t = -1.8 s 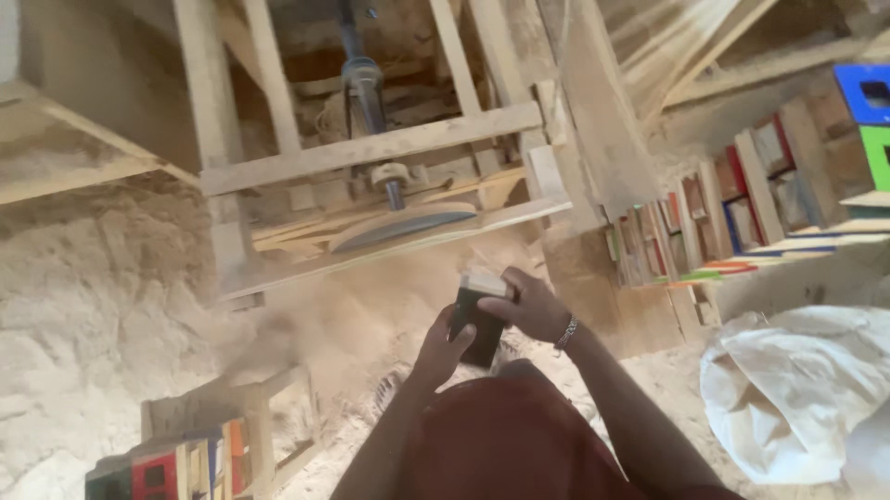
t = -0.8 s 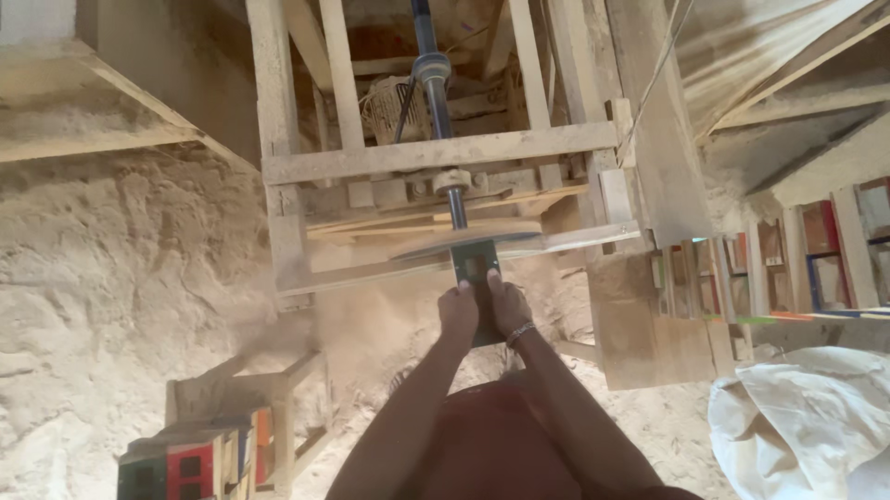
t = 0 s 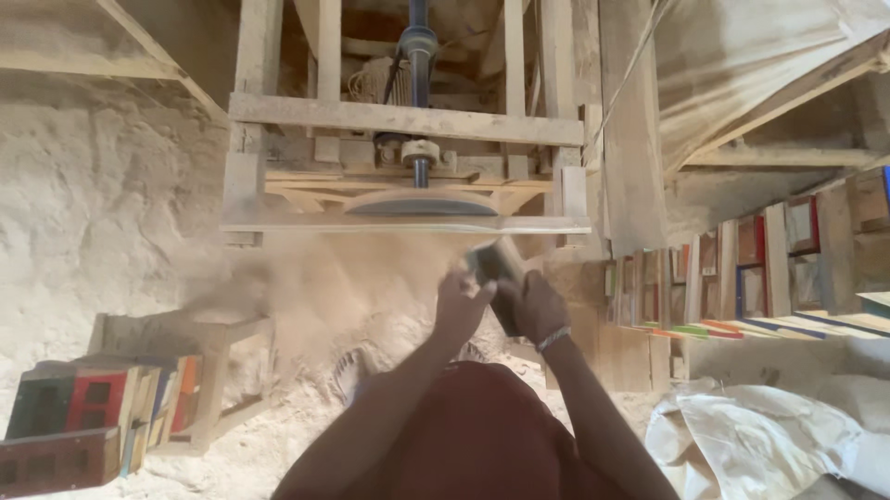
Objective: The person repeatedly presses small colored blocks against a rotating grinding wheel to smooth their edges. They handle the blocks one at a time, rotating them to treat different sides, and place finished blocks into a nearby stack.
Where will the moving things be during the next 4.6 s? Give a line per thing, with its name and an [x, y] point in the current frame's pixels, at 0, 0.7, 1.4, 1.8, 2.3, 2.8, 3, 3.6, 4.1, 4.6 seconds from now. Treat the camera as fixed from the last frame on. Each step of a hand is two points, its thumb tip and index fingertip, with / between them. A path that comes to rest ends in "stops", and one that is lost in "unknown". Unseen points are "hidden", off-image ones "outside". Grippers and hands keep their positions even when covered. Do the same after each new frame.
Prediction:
dark green wooden block with cutouts: [499, 282] [401, 241] [437, 225] [476, 217] [620, 297] outside outside hidden hidden hidden
maroon wooden block with cutouts: [58, 462] [58, 462] [58, 462] [58, 462] [58, 462] [58, 462] [58, 462] [58, 462] [12, 458] [126, 391]
left hand: [490, 282]/[469, 269] [378, 245]/[390, 238] [420, 223]/[421, 225] [466, 217]/[466, 217] [563, 284]/[569, 261] [514, 295]/[519, 287] [443, 306]/[445, 296] [312, 371]/[310, 368] [143, 429]/[125, 433] [270, 364]/[236, 365]
right hand: [503, 278]/[522, 288] [445, 238]/[426, 237] [476, 220]/[465, 224] [516, 213]/[505, 213] [700, 342]/[650, 307] outside outside [559, 313]/[558, 279] [461, 320]/[469, 315] [365, 350]/[358, 331]

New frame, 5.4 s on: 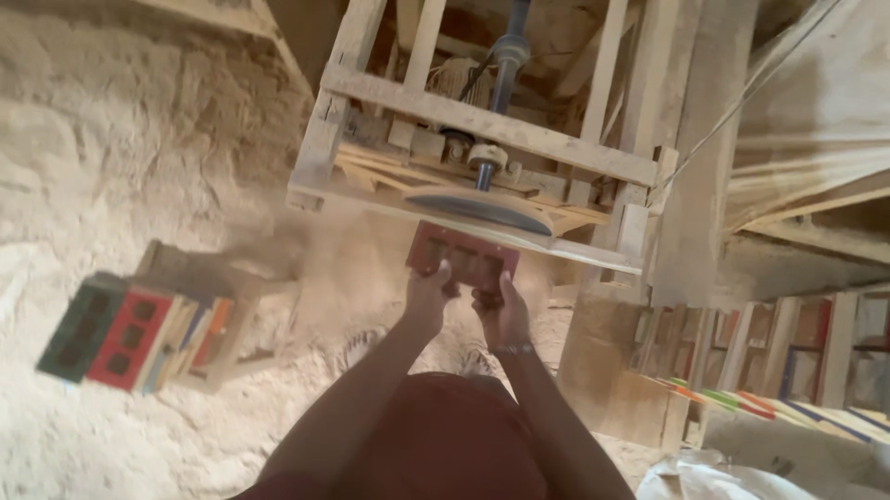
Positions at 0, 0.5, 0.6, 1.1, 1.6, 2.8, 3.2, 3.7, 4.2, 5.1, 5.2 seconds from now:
maroon wooden block with cutouts: [463, 258] [445, 222] [462, 229] [554, 248] [523, 296] [584, 265] [512, 308] [440, 248] [479, 253] [566, 295] [567, 342]
left hand: [445, 265]/[443, 259] [437, 230]/[436, 234] [454, 236]/[451, 239] [547, 254]/[534, 250] [490, 312]/[493, 299] [553, 281]/[550, 276] [498, 311]/[500, 292] [430, 238]/[434, 252] [469, 245]/[469, 257] [550, 294]/[547, 296] [542, 329]/[547, 309]
right hand: [506, 275]/[489, 277] [494, 230]/[473, 253] [510, 235]/[487, 257] [601, 256]/[585, 278] [576, 310]/[551, 306] [620, 276]/[608, 282] [527, 301]/[532, 292] [456, 243]/[446, 262] [495, 251]/[479, 264] [578, 298]/[564, 298] [579, 336]/[575, 315]

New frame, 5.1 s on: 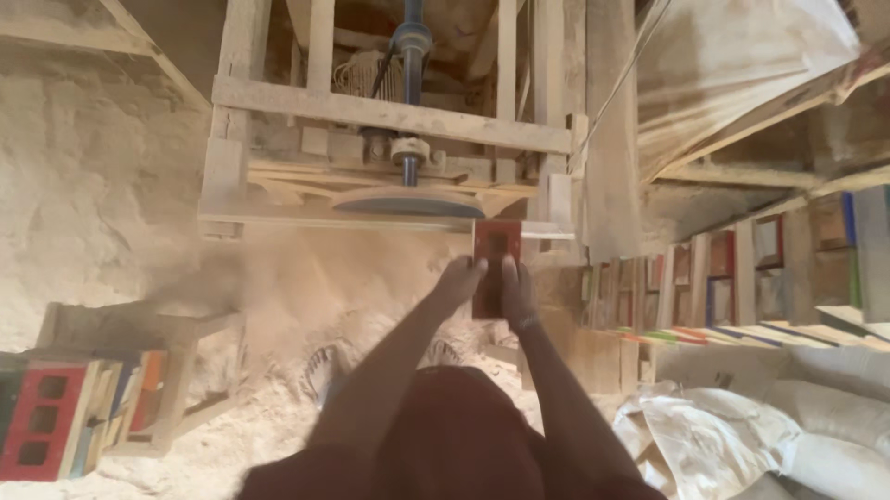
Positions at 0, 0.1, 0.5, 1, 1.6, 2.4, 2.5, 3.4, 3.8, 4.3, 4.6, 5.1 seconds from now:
maroon wooden block with cutouts: [496, 267] [503, 311] [420, 305] [361, 232] [418, 234] [473, 303] [465, 307] [417, 289] [378, 247] [429, 254] [462, 254] [445, 275]
left hand: [484, 269]/[483, 271] [482, 304]/[482, 284] [407, 311]/[403, 284] [343, 238]/[339, 232] [408, 240]/[398, 236] [427, 300]/[437, 288] [412, 303]/[426, 290] [404, 280]/[408, 279] [368, 239]/[373, 250] [415, 242]/[417, 253] [449, 243]/[447, 251] [440, 290]/[440, 286]
right hand: [510, 267]/[500, 269] [514, 302]/[510, 283] [448, 310]/[456, 288] [406, 232]/[390, 250] [470, 226]/[453, 249] [523, 327]/[505, 295] [509, 332]/[494, 297] [432, 277]/[413, 284] [393, 234]/[390, 259] [441, 240]/[431, 261] [473, 240]/[461, 252] [451, 294]/[474, 284]

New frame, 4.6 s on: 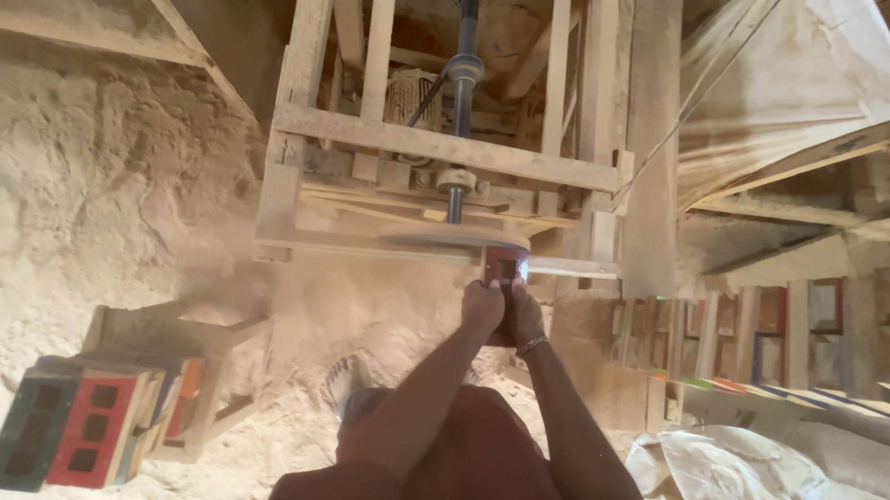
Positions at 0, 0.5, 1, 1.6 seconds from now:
maroon wooden block with cutouts: [505, 290] [493, 315] [448, 292] [439, 251]
left hand: [494, 280]/[490, 286] [486, 330]/[485, 324] [421, 295]/[430, 286] [422, 245]/[421, 238]
right hand: [518, 278]/[502, 287] [499, 336]/[523, 327] [488, 309]/[473, 312] [474, 253]/[464, 251]

